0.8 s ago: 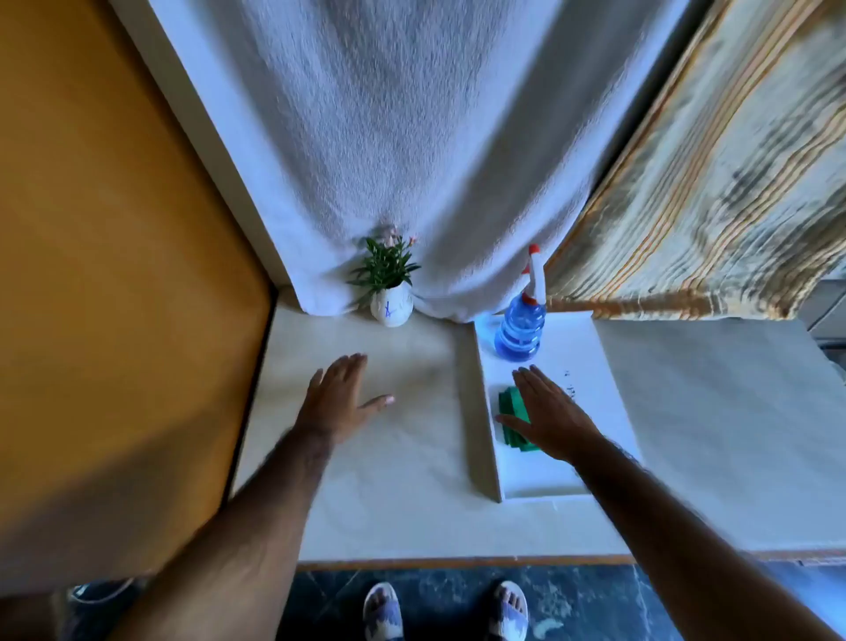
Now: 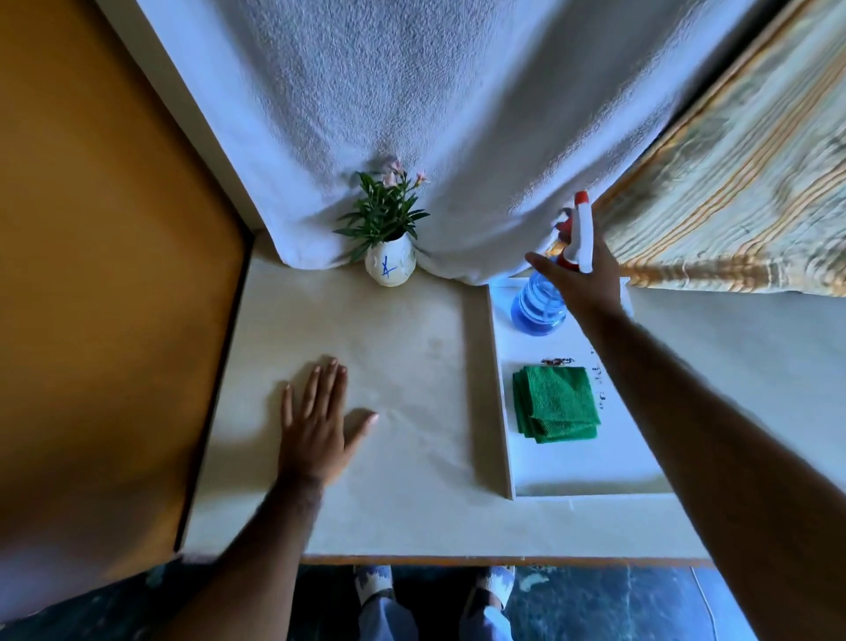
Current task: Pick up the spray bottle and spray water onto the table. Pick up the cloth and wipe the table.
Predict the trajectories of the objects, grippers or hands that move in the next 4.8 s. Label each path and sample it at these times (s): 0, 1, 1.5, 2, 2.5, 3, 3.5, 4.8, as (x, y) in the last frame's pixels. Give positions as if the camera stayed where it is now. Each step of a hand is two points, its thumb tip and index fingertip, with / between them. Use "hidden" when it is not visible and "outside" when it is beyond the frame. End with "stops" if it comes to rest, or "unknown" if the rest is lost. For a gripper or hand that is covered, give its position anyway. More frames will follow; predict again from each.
blue spray bottle: (550, 288) (439, 373) (438, 373) (532, 291) (549, 293) (558, 292) stops
green folded cloth: (556, 403) (556, 403) (556, 403) (556, 403) (556, 403) (556, 403) (519, 387) (376, 305)
right hand: (533, 257)/(557, 220) (391, 305)/(407, 317) (394, 306)/(407, 317) (532, 248)/(533, 235) (540, 250)/(555, 234) (523, 449)/(538, 389) (543, 390)/(518, 370) (398, 315)/(375, 305)

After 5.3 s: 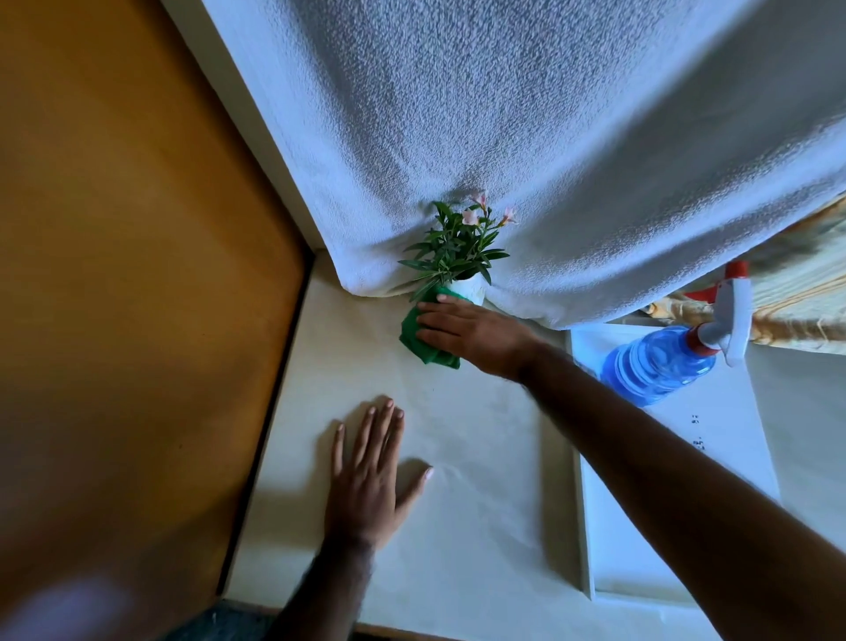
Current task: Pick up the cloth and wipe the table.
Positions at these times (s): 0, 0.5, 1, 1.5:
green folded cloth: (434, 328) (427, 350) (445, 336) (435, 362)
right hand: (447, 331)/(428, 328) (449, 350)/(419, 346) (461, 339)/(437, 336) (466, 358)/(431, 337)

